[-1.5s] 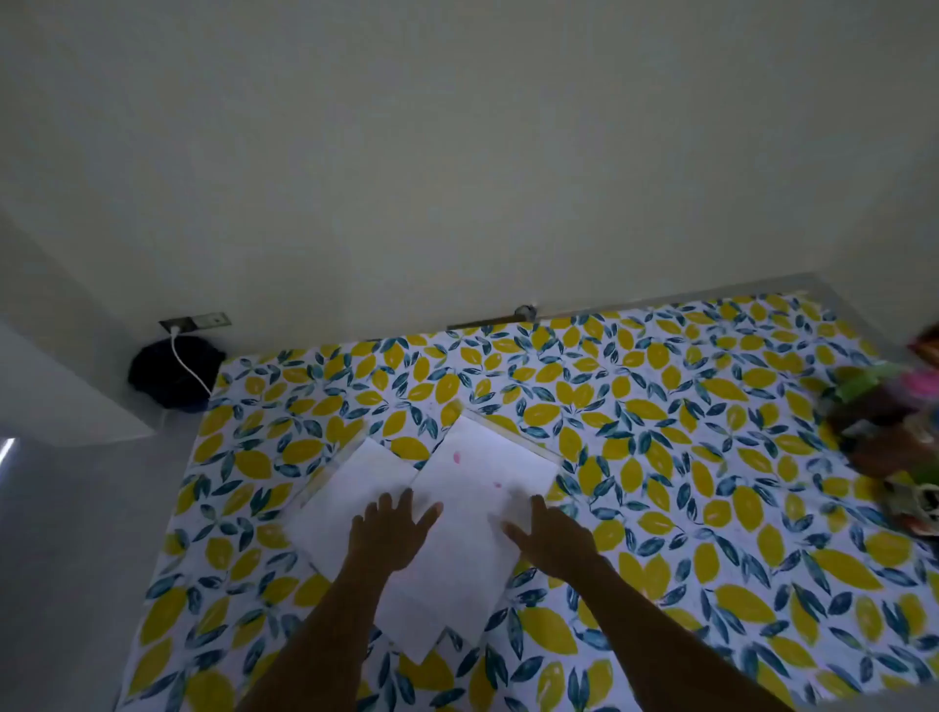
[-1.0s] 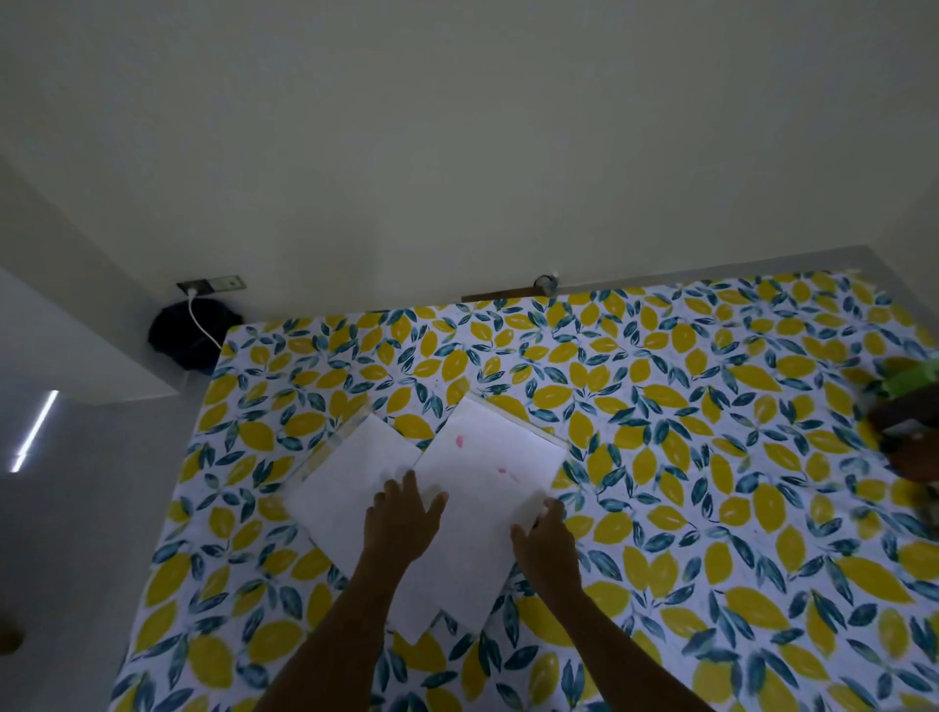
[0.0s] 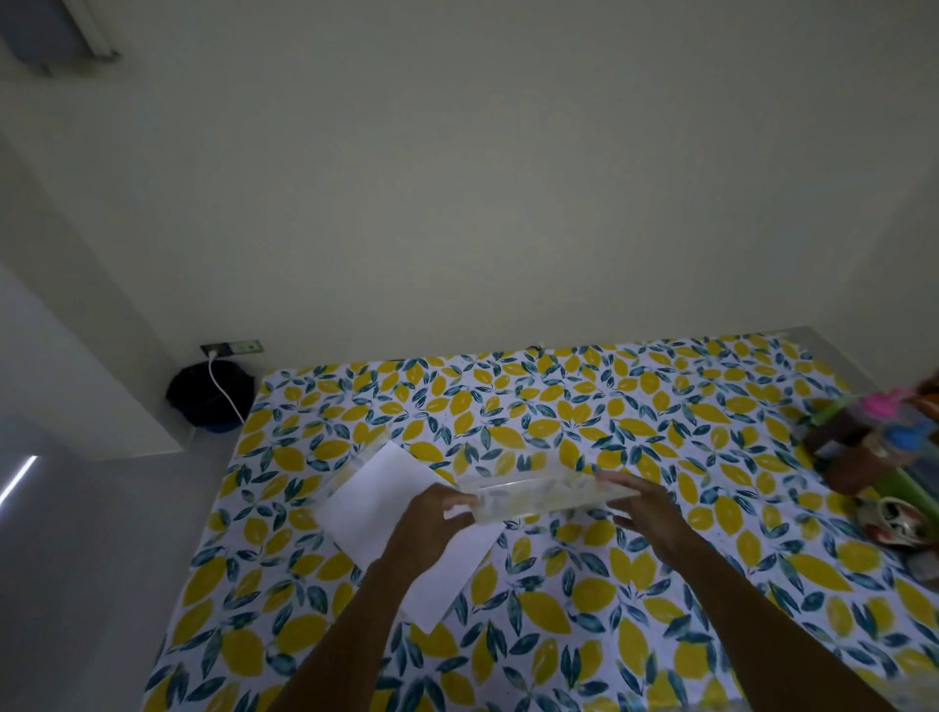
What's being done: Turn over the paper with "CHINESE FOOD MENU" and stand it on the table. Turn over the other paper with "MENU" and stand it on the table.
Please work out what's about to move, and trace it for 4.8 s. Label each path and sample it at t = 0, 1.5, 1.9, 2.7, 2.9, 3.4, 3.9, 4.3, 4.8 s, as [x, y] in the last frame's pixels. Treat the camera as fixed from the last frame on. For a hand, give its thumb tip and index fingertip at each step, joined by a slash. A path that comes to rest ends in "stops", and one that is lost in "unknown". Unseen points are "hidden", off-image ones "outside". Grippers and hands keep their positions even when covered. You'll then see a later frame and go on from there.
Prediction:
Chinese food menu stand: [543, 495] [509, 401] stops
Thai food menu stand: [399, 526] [399, 526] [399, 526] [372, 539] [368, 533] [366, 509] [361, 438] [365, 429] [369, 432]
left hand: [475, 511]/[477, 500] [450, 440]/[438, 445] [367, 548]/[355, 553] [287, 578]/[303, 556] [283, 575]/[292, 551] [273, 525]/[286, 516] [286, 436]/[280, 455] [293, 419]/[285, 439] [292, 426]/[287, 443]
right hand: [605, 483]/[596, 476] [548, 432]/[562, 424] [464, 502]/[479, 489] [445, 524]/[432, 515] [433, 524]/[425, 509] [430, 504]/[424, 495] [408, 411]/[417, 423] [408, 397]/[415, 403] [409, 401]/[416, 406]

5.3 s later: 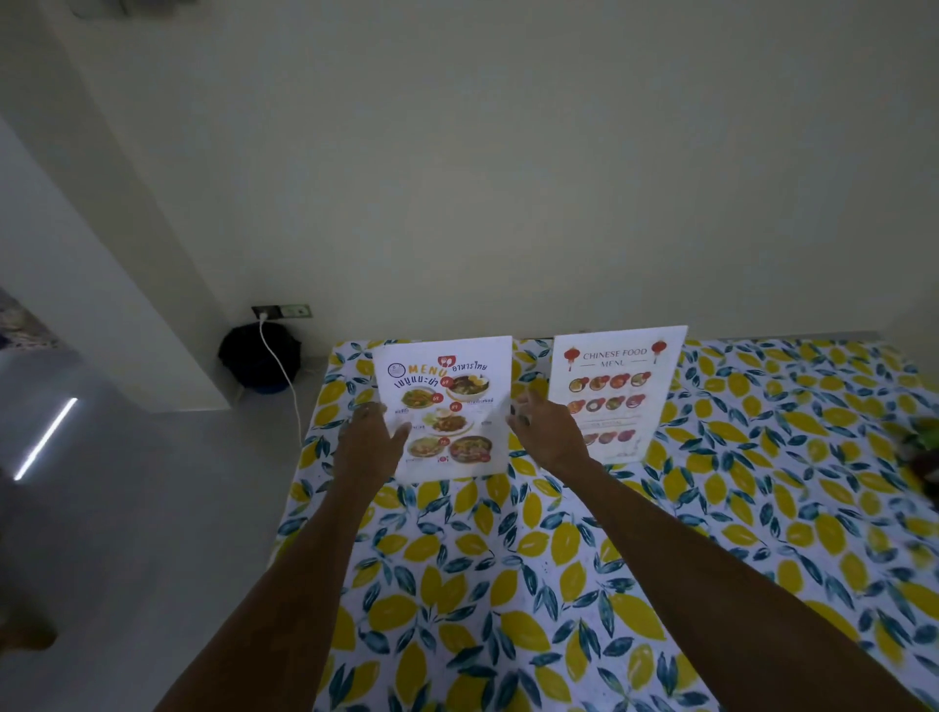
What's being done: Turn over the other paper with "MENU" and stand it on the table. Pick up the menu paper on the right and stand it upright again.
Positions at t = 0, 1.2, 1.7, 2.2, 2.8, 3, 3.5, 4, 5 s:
Chinese food menu stand: [612, 396] [607, 393] [623, 388] [731, 387] [935, 328] outside outside [927, 288] outside
Thai food menu stand: [445, 410] [419, 417] stops
left hand: [409, 424]/[384, 413] [568, 428]/[543, 422] [572, 423]/[553, 426] [655, 420]/[640, 417] [843, 361]/[820, 358] [867, 338]/[842, 339] [875, 313]/[855, 315] [854, 325]/[835, 329] [863, 325]/[827, 319]
right hand: [509, 414]/[522, 403] [659, 428]/[668, 417] [666, 418]/[683, 423] [777, 430]/[795, 438] outside outside outside [929, 328]/[938, 333] outside

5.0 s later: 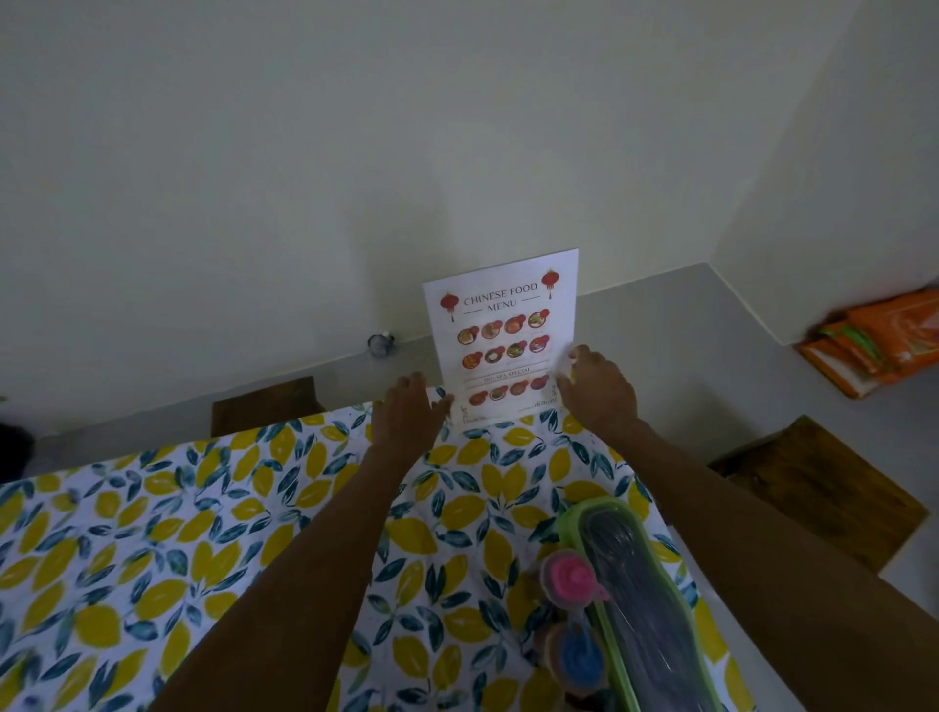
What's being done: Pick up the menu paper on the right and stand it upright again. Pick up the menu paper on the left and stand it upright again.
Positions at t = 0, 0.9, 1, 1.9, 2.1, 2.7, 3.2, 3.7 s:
Chinese food menu stand: [503, 342] [380, 479] [380, 479] hidden hidden hidden hidden hidden
left hand: [450, 395]/[422, 386] outside outside outside outside outside outside outside
right hand: [558, 375]/[574, 359] outside/[102, 636] outside outside outside outside outside outside

